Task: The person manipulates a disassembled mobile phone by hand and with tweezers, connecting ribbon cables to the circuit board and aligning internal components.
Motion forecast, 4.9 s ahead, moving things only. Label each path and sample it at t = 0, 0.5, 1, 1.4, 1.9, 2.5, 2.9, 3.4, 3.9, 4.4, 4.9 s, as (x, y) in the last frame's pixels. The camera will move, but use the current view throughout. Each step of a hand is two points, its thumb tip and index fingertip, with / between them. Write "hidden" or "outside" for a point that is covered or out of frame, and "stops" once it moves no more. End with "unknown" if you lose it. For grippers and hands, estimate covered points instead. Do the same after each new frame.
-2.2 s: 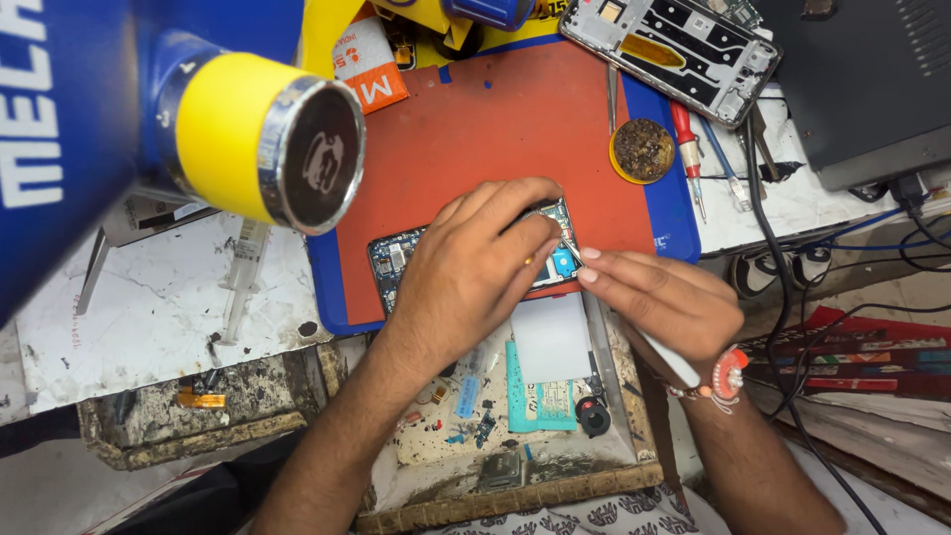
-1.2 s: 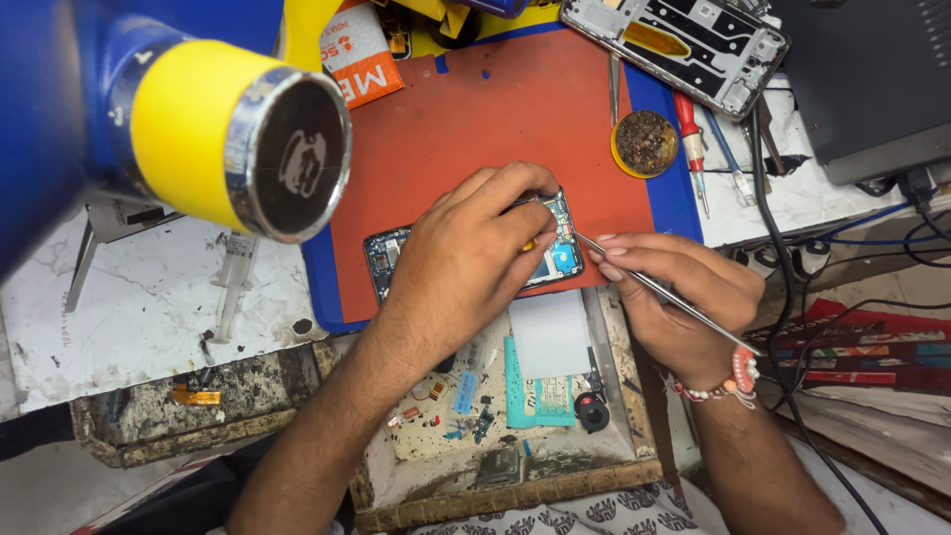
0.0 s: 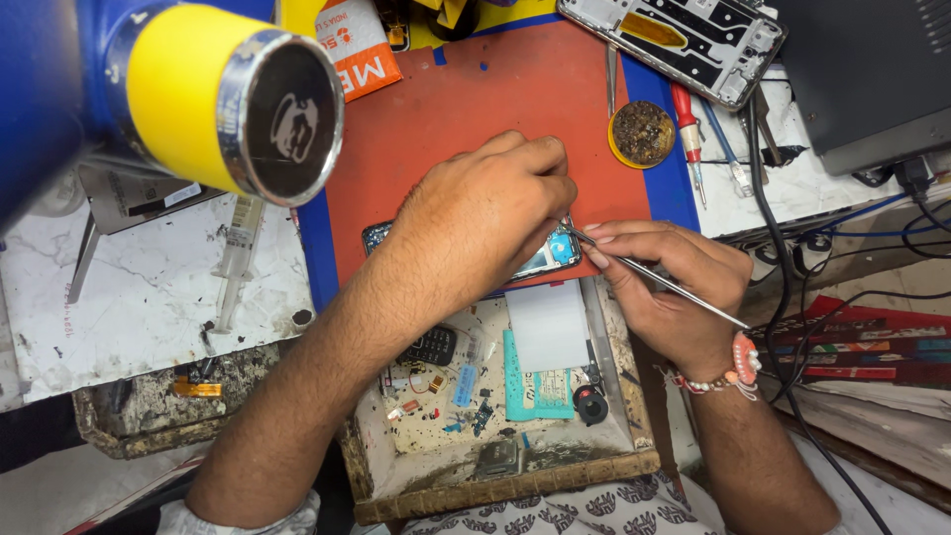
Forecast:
left hand: (550, 222)/(551, 208) (540, 224)/(551, 207) (525, 224)/(546, 206) (530, 214)/(547, 194) (536, 202)/(552, 194) (541, 217)/(555, 194) (531, 230)/(549, 188) (530, 206)/(544, 191) (545, 199)/(547, 180) (541, 201)/(549, 177) (526, 209)/(546, 180)

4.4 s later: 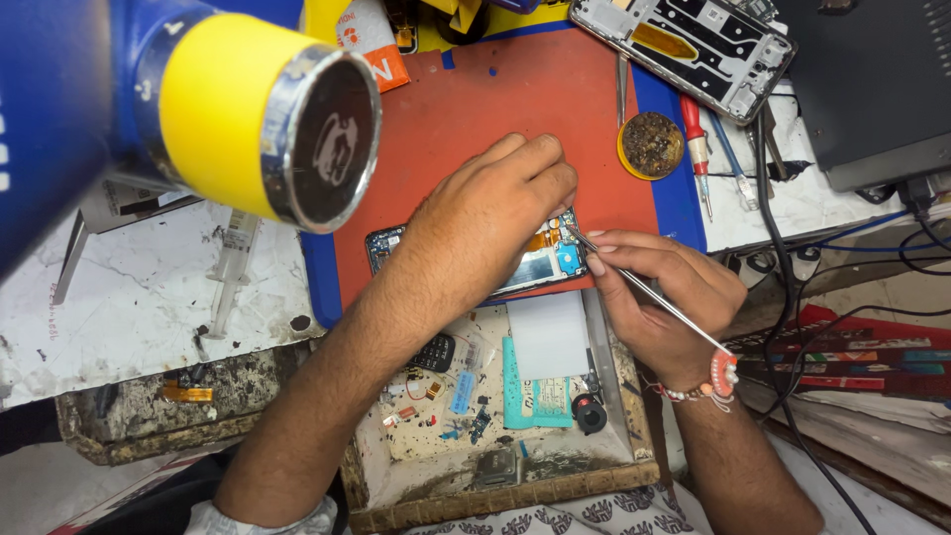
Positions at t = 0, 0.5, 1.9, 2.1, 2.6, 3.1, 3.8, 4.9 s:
long silver tweezers: (651, 293) (649, 292) (607, 319) (603, 323) (618, 321) (612, 320) hidden (613, 321)
left hand: (551, 211)/(560, 187) (536, 219)/(558, 190) (539, 248)/(558, 219) (540, 247)/(560, 220) (539, 249)/(559, 222) stops
right hand: (594, 251)/(609, 252) (593, 251)/(609, 249) (578, 258)/(589, 260) stops

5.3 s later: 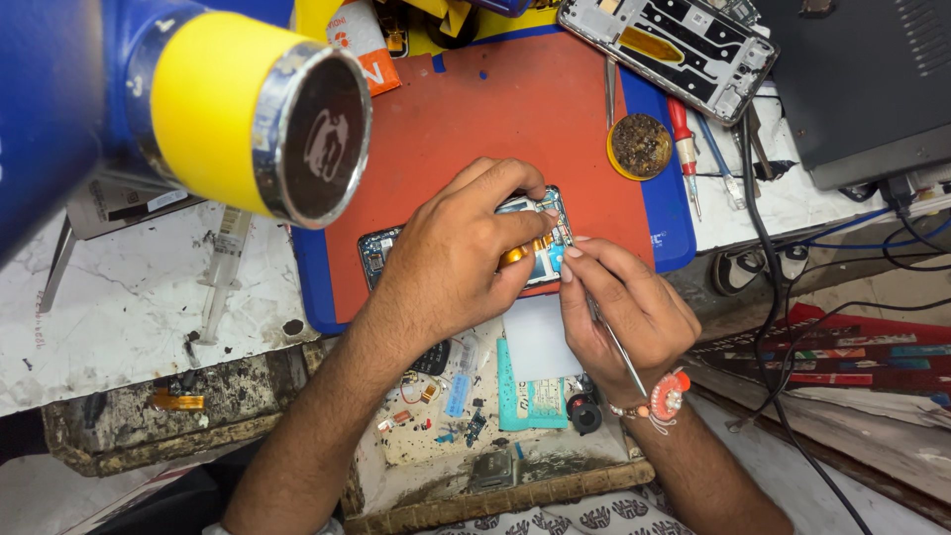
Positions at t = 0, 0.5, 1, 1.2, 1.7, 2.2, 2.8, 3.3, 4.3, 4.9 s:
long silver tweezers: (603, 318) (620, 307) (610, 318) (609, 317) (617, 310) (608, 302) (610, 298) stops
left hand: (527, 247)/(545, 227) (523, 249)/(545, 220) (529, 258)/(539, 206) (529, 258)/(537, 206) (526, 256)/(532, 182) (523, 262)/(526, 182) (523, 271)/(521, 201) (520, 271)/(535, 195) (519, 272)/(530, 204) (517, 273)/(526, 207)

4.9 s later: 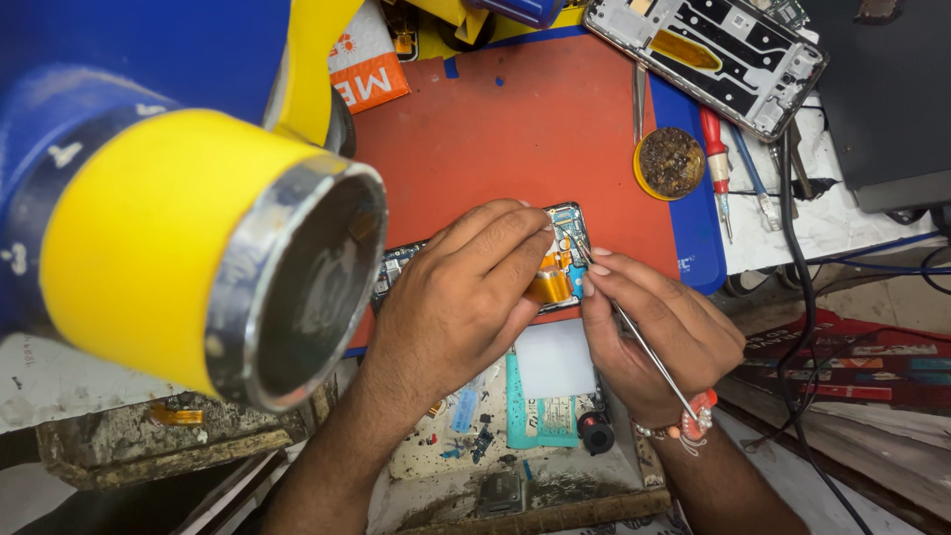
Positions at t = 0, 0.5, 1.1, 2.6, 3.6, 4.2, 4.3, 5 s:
left hand: (530, 300)/(544, 232) (530, 302)/(547, 232) (542, 295)/(556, 229) (539, 303)/(561, 234) (535, 289)/(546, 224) (532, 289)/(543, 235) (546, 294)/(542, 238) (534, 259)/(523, 228)

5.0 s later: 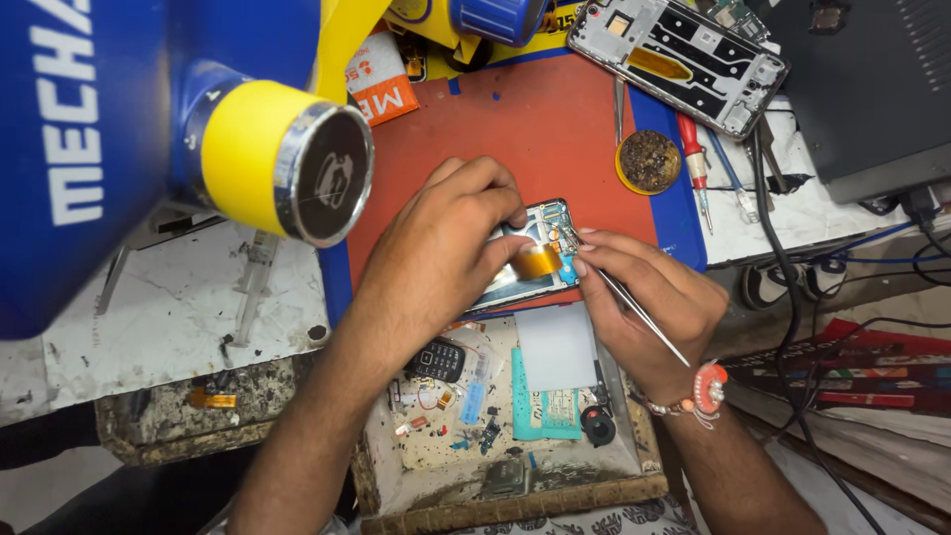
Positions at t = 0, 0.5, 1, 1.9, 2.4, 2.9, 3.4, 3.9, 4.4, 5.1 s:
long silver tweezers: (627, 297) (635, 295) (621, 293) (622, 293) (626, 292) (644, 290) (616, 267) (679, 218) (660, 225) (662, 227)
left hand: (527, 246)/(516, 219) (523, 226)/(520, 210) (532, 216)/(524, 206) (523, 212)/(529, 196) (536, 208)/(534, 195) (533, 214)/(545, 206) (530, 216)/(543, 210) (533, 217)/(543, 211) (538, 216)/(543, 208) (542, 219)/(542, 211)
right hand: (580, 256)/(588, 247) (577, 257)/(585, 242) (577, 265)/(577, 250) (575, 265)/(577, 250) (574, 260)/(579, 243) (597, 250)/(588, 231) (584, 246)/(557, 221) (605, 227)/(609, 205) (590, 238)/(591, 219) (589, 240)/(590, 222)

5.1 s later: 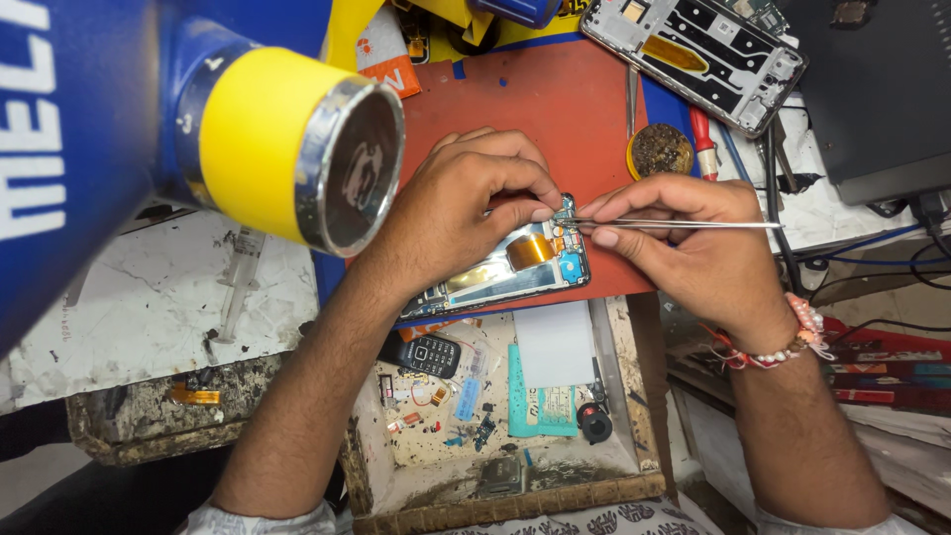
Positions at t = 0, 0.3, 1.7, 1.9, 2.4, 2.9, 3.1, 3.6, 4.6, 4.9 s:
long silver tweezers: (672, 224) (672, 225) (669, 233) (668, 234) (663, 252) (666, 249) (665, 248) (668, 242) (670, 243) (654, 271)
right hand: (597, 237)/(598, 217) (597, 236)/(599, 218) (597, 242)/(599, 226) (596, 242)/(596, 227) (594, 247)/(596, 234) (595, 246)/(598, 234) (595, 246)/(597, 236) (595, 242)/(596, 230) (598, 243)/(597, 231) (596, 255)/(589, 244)

